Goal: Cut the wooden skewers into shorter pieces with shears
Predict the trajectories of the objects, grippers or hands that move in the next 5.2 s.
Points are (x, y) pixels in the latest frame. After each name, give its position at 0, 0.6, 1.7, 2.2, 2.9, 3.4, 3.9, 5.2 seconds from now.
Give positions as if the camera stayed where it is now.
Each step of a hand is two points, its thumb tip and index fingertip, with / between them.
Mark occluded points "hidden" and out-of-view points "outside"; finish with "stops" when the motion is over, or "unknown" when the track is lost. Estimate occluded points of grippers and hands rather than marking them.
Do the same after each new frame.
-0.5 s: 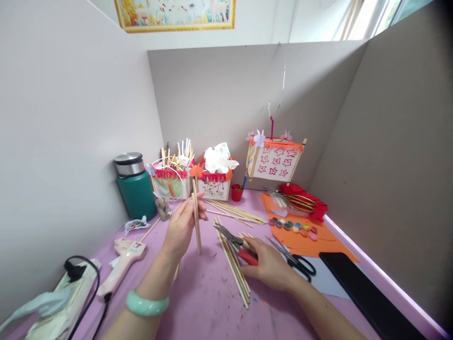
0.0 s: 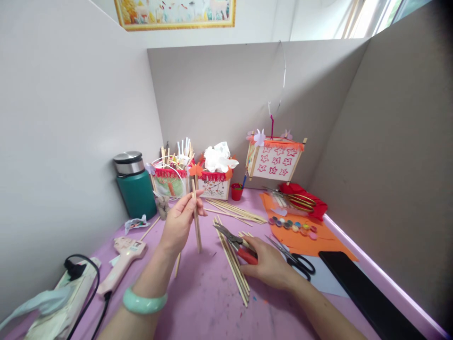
pair of wooden skewers: (197, 215) (192, 214) (187, 205) (186, 215) (188, 214) (195, 214) (199, 219) (207, 227)
left hand: (196, 199)/(202, 191) (196, 206)/(187, 203) (193, 203)/(197, 205) (189, 206)/(191, 210) (192, 205)/(194, 209) (200, 207)/(202, 203) (196, 206)/(207, 200) (206, 205)/(215, 209)

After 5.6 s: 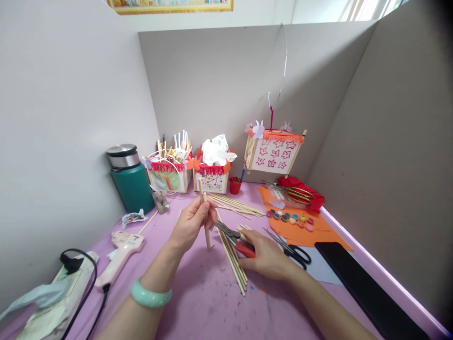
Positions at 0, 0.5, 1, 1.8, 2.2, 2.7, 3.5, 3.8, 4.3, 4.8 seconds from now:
red-handled shears: (239, 241) (239, 248) (239, 252) (255, 214) (248, 210) (248, 210) (252, 213) (251, 213) (240, 234) (239, 238)
pair of wooden skewers: (205, 214) (204, 218) (205, 217) (204, 218) (202, 217) (207, 222) (210, 223) (209, 201) (181, 241) (195, 230)
left hand: (208, 204)/(215, 207) (206, 205)/(212, 213) (208, 203)/(214, 210) (204, 197)/(215, 200) (206, 196)/(211, 201) (214, 198)/(218, 206) (218, 200)/(222, 208) (220, 197)/(222, 202) (214, 214)/(214, 216) (214, 212)/(216, 222)
right hand: (240, 263)/(238, 238) (244, 257)/(239, 235) (245, 262)/(242, 245) (261, 234)/(249, 207) (259, 230)/(247, 210) (259, 227)/(246, 204) (266, 224)/(255, 213) (267, 231)/(246, 212) (242, 256)/(238, 245) (242, 263)/(235, 248)

